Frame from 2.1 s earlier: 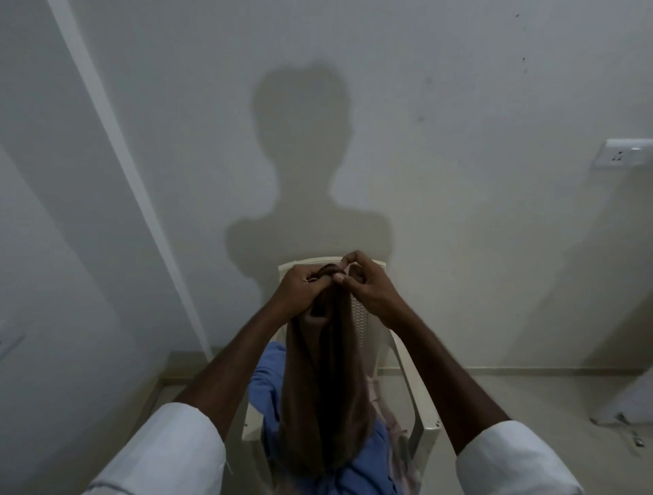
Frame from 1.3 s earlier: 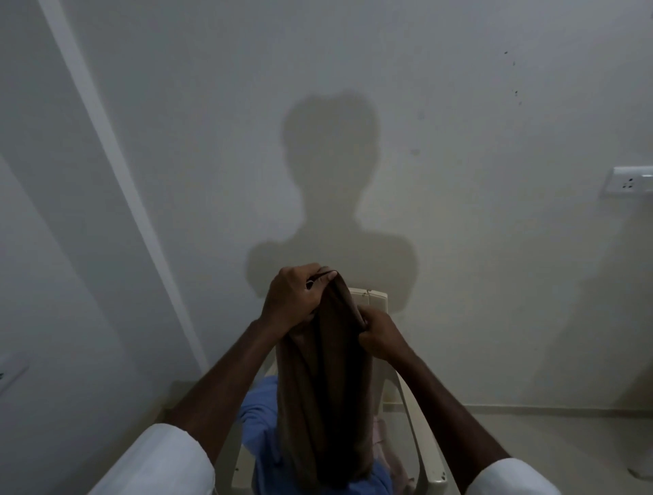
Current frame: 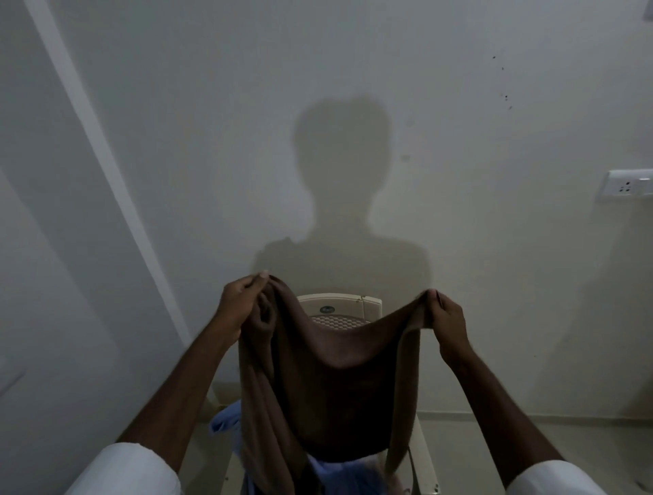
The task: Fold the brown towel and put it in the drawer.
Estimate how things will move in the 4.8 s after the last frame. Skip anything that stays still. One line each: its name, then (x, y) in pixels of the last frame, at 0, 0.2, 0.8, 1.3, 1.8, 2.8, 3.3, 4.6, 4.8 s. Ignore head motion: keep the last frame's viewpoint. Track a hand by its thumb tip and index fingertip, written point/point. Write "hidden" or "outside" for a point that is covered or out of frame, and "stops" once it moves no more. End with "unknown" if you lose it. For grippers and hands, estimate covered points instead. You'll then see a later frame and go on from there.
brown towel: (329, 393) (335, 395) (337, 402) (350, 383) (352, 386) (348, 384) (340, 377) (340, 396) (326, 450)
left hand: (266, 274)/(272, 281) (302, 295)/(301, 302) (344, 285)/(339, 290) (302, 335)/(311, 333) (316, 317)/(315, 309) (312, 307)/(315, 300) (285, 350)/(262, 356) (200, 360)/(208, 350) (218, 330)/(227, 318)
right hand: (427, 292)/(418, 307) (411, 262)/(401, 282) (333, 294)/(336, 312) (360, 253)/(361, 270) (364, 253)/(365, 269) (370, 259)/(378, 278) (375, 248)/(380, 264) (372, 224)/(368, 253) (362, 232)/(355, 264)

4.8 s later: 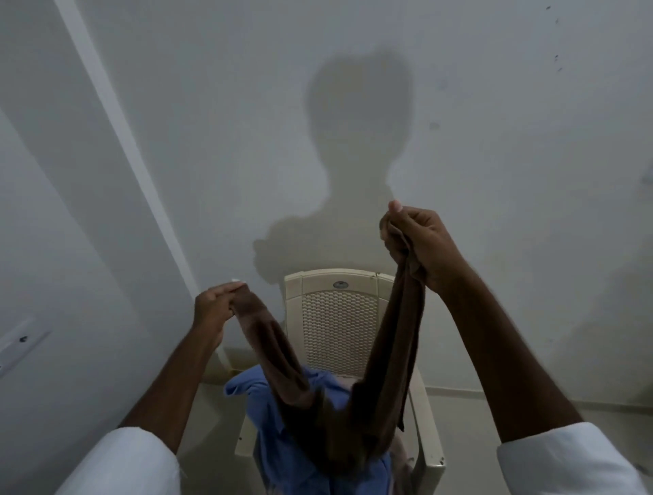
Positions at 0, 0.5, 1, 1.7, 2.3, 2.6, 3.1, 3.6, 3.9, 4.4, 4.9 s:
brown towel: (342, 424) (334, 380) (361, 389) (358, 384) (357, 398) (363, 404) (364, 410) (358, 399) (348, 357) (347, 339) (347, 347)
left hand: (234, 301)/(242, 289) (326, 268)/(341, 254) (350, 273)/(352, 270) (343, 277)/(352, 264) (347, 292)/(351, 256) (355, 301)/(365, 258) (356, 297)/(356, 252) (337, 327)/(347, 310) (292, 347)/(294, 338) (248, 355)/(248, 375) (236, 375)/(226, 377)
right hand: (391, 204)/(381, 239) (345, 253)/(344, 266) (368, 272)/(372, 274) (355, 273)/(363, 276) (343, 292)/(350, 282) (350, 301)/(359, 279) (352, 299)/(362, 302) (359, 270)/(369, 276) (391, 209)/(403, 219) (398, 162)/(412, 175) (400, 168)/(413, 179)

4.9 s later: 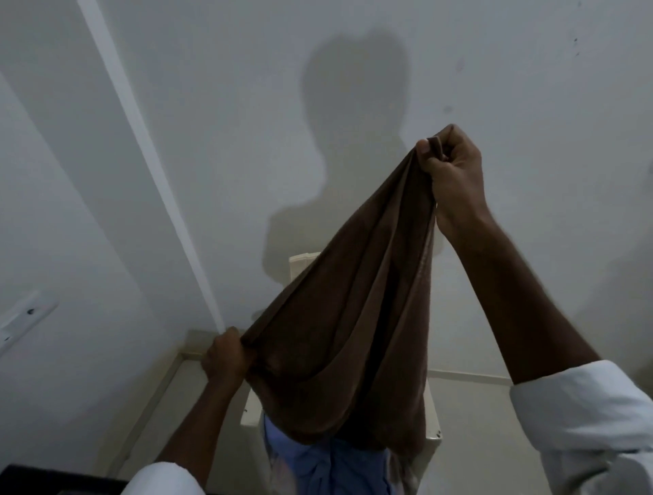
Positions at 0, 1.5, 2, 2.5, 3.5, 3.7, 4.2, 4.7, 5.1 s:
brown towel: (359, 322) (346, 307) (351, 308) (358, 328) (327, 363) (331, 372) (344, 345) (352, 339) (340, 332)
left hand: (247, 348)/(237, 350) (172, 368)/(176, 360) unknown
right hand: (421, 145)/(435, 156) (422, 133)/(437, 146) (412, 138)/(424, 146) (431, 157)/(429, 168) (321, 261)/(333, 258) (320, 270)/(330, 279) (330, 255)/(348, 264) (373, 231)/(379, 246) (392, 210)/(387, 227)

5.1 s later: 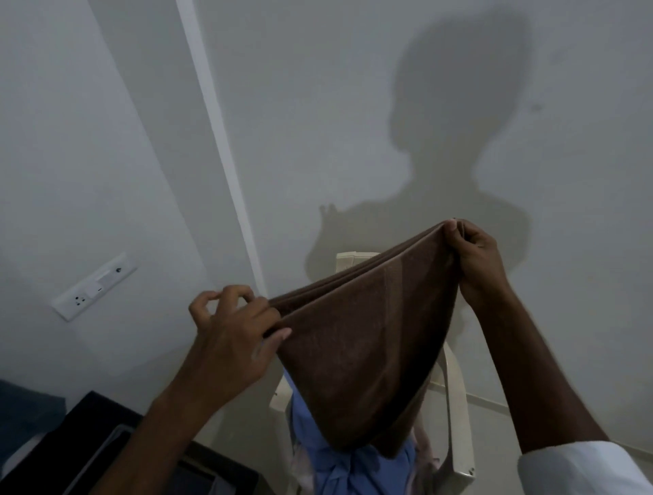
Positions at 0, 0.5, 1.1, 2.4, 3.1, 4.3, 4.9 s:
brown towel: (367, 342) (357, 329) (372, 310) (370, 303) (366, 345) (419, 321) (426, 300)
left hand: (283, 330)/(274, 332) (258, 255)/(249, 249) (279, 225)/(284, 204) (293, 200)/(284, 211) (374, 223)/(373, 217) (341, 408)/(332, 385) (299, 359)/(294, 354)
right hand: (445, 220)/(438, 237) (471, 208)/(459, 228) (497, 197)/(481, 211) (498, 214)/(510, 233) (415, 221)/(416, 220) (535, 106)/(519, 153) (550, 83)/(536, 135)

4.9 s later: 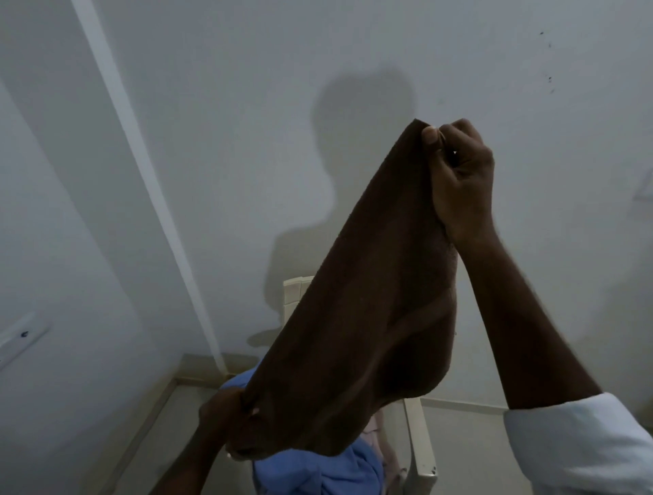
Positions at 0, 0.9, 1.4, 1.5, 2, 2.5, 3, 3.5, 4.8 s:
brown towel: (367, 311) (373, 304) (343, 369) (340, 357) (335, 367) (325, 392) (313, 389) (352, 333) (348, 347)
left hand: (255, 395)/(250, 391) (226, 379)/(226, 382) (264, 324)/(271, 303) (285, 313)/(293, 292) (316, 297)/(328, 291) (327, 323)/(328, 282) (323, 326)/(320, 287) (259, 356)/(259, 348) (243, 331)/(238, 332)
right hand: (428, 127)/(427, 166) (446, 145)/(428, 182) (370, 235)/(368, 248) (347, 247)/(349, 259) (328, 268)/(331, 275) (319, 310)/(318, 285) (324, 301)/(338, 294) (384, 254)/(398, 249) (387, 275)/(391, 275)

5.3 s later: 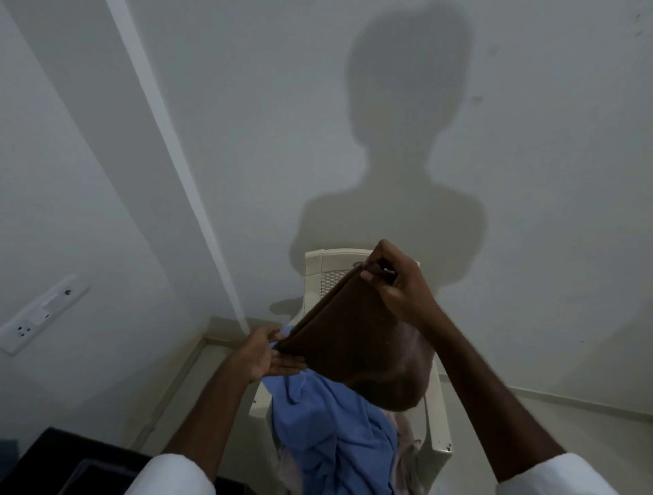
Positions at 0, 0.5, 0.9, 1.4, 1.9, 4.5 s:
brown towel: (367, 342) (361, 382) (356, 374) (363, 355) (344, 371) outside
left hand: (283, 334)/(292, 345) (324, 350)/(328, 356) (314, 331)/(315, 332) (334, 346)/(354, 300) (340, 346)/(334, 326) outside
right hand: (365, 274)/(374, 271) (349, 312)/(352, 308) (360, 330)/(363, 326) (363, 293)/(364, 290) (337, 310)/(338, 308) outside

